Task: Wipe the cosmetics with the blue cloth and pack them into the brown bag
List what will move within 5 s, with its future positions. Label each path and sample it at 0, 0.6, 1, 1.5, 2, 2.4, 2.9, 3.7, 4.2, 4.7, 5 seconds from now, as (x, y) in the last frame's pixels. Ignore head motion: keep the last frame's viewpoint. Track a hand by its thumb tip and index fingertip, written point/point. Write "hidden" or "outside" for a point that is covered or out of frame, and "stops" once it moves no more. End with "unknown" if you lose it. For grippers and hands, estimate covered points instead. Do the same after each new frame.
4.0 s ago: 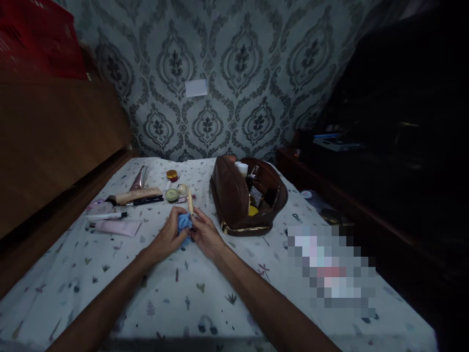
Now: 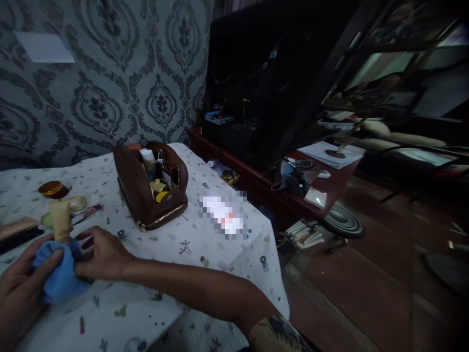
blue cloth: hidden hidden hidden (49, 267) (49, 264) (45, 270) (42, 273) (122, 263) (158, 238) (155, 215) (154, 215)
small cream-yellow tube: (61, 221) (80, 225) (94, 228) (89, 224) (89, 222) (78, 227) (81, 227) (154, 212) (195, 183) (189, 134) (163, 135)

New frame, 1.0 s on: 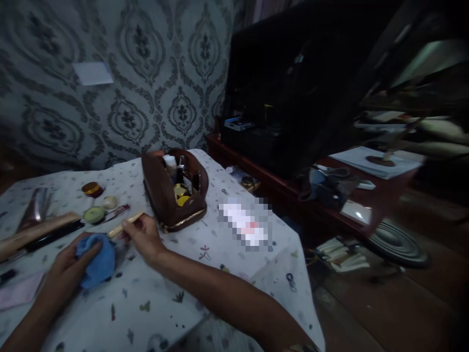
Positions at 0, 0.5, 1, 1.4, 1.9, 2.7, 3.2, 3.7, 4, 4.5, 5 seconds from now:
blue cloth: hidden (89, 257) (89, 255) (86, 259) (85, 261) (149, 262) (181, 241) (177, 218) stops
small cream-yellow tube: (125, 226) (121, 222) (122, 220) (114, 223) (116, 224) (180, 215) (219, 189) (214, 142) (188, 143) (176, 145) hidden
right hand: (118, 220)/(125, 223) (111, 222)/(121, 224) (112, 219)/(121, 223) (109, 221)/(118, 214) (114, 212)/(134, 223) (164, 225)/(158, 218) (208, 198)/(198, 208) (205, 161)/(206, 157) (184, 156)/(186, 155) (188, 152)/(182, 146) (183, 160)/(181, 162)

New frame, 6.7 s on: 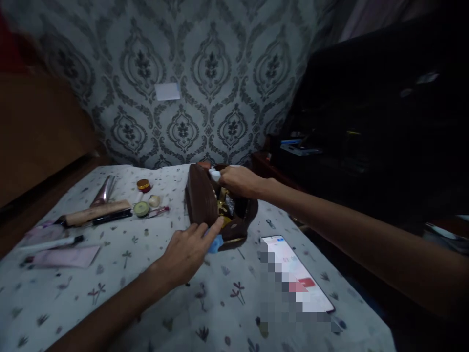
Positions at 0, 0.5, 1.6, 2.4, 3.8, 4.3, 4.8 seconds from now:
blue cloth: (215, 243) (133, 211) (113, 233) (68, 244) (66, 246) (11, 283) (163, 255)
large beige tube: (95, 212) (86, 215) (136, 240) (138, 241) (142, 241) (150, 240) (135, 234)
pale pink tube: (66, 257) (66, 257) (66, 257) (92, 256) (94, 234) stops
left hand: (191, 241)/(220, 219) (120, 219)/(130, 208) (102, 236)/(115, 228) (52, 248)/(69, 228) (44, 250)/(58, 234) outside/(2, 274) (147, 256)/(165, 237)
right hand: (226, 184)/(225, 188) (182, 223)/(177, 227) (146, 264)/(142, 246) (153, 263)/(144, 249) (160, 258)/(153, 245) (170, 254)/(168, 240) (173, 259)/(169, 247)

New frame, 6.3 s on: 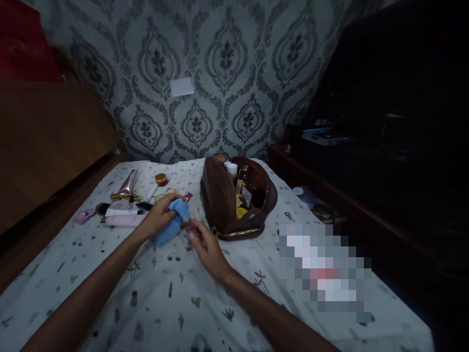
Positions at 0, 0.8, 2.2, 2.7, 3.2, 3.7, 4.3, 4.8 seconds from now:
blue cloth: (173, 221) (173, 223) hidden (178, 232) (169, 233) (186, 237) (172, 224) (184, 234)
red lip gloss tube: (186, 198) (196, 221) (193, 221) (195, 220) (191, 225) (192, 225) (188, 230) (193, 236)
left hand: (176, 210)/(183, 200) (179, 210)/(174, 211) unknown
right hand: (189, 235)/(185, 221) (192, 229)/(192, 226) (190, 231)/(190, 224) (191, 230)/(193, 227) (185, 236)/(189, 234) (184, 241)/(187, 227) stops

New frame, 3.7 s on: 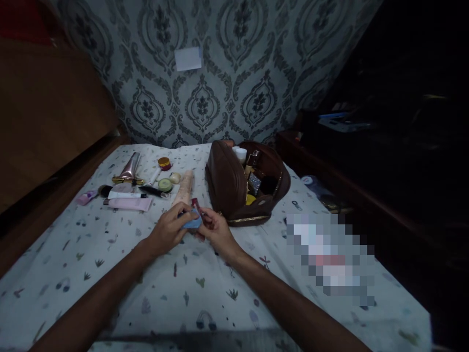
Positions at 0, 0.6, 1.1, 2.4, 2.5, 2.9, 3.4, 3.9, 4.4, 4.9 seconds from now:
blue cloth: (193, 222) (178, 208) (191, 219) (183, 214) (186, 216) (178, 208) (192, 226) (173, 206) (177, 208) (194, 228)
red lip gloss tube: (199, 210) (194, 215) (199, 221) (197, 216) (195, 215) (196, 214) (198, 214) (196, 216) (194, 216) (202, 223)
left hand: (188, 222)/(199, 218) (178, 207)/(185, 203) (188, 219)/(193, 214) (181, 214)/(187, 211) (184, 217)/(189, 213) (178, 210)/(183, 207) (191, 225)/(199, 221) (175, 208)/(177, 205) (177, 209)/(182, 207) (193, 225)/(199, 223)

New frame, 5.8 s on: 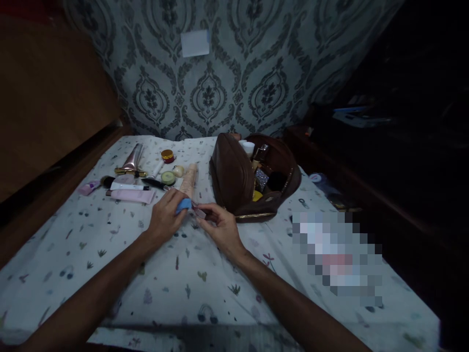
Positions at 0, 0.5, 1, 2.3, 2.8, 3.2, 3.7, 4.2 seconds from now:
blue cloth: (184, 204) (184, 204) (191, 211) (181, 213) (206, 196) (241, 200) stops
red lip gloss tube: (199, 211) (201, 213) (206, 211) (204, 207) (268, 186) (306, 172) (309, 164) (278, 173)
left hand: (182, 205)/(188, 203) (185, 207)/(190, 204) (190, 212)/(195, 209) (191, 211)/(190, 200) (211, 194)/(217, 183) (225, 192)/(259, 188) (229, 204)/(270, 203) (229, 211)/(268, 204)
right hand: (198, 219)/(197, 209) (199, 220)/(196, 209) (198, 220)/(201, 201) (202, 214)/(203, 203) (272, 194)/(270, 183) (306, 175)/(304, 173) (305, 169)/(302, 168) (276, 177)/(275, 174)

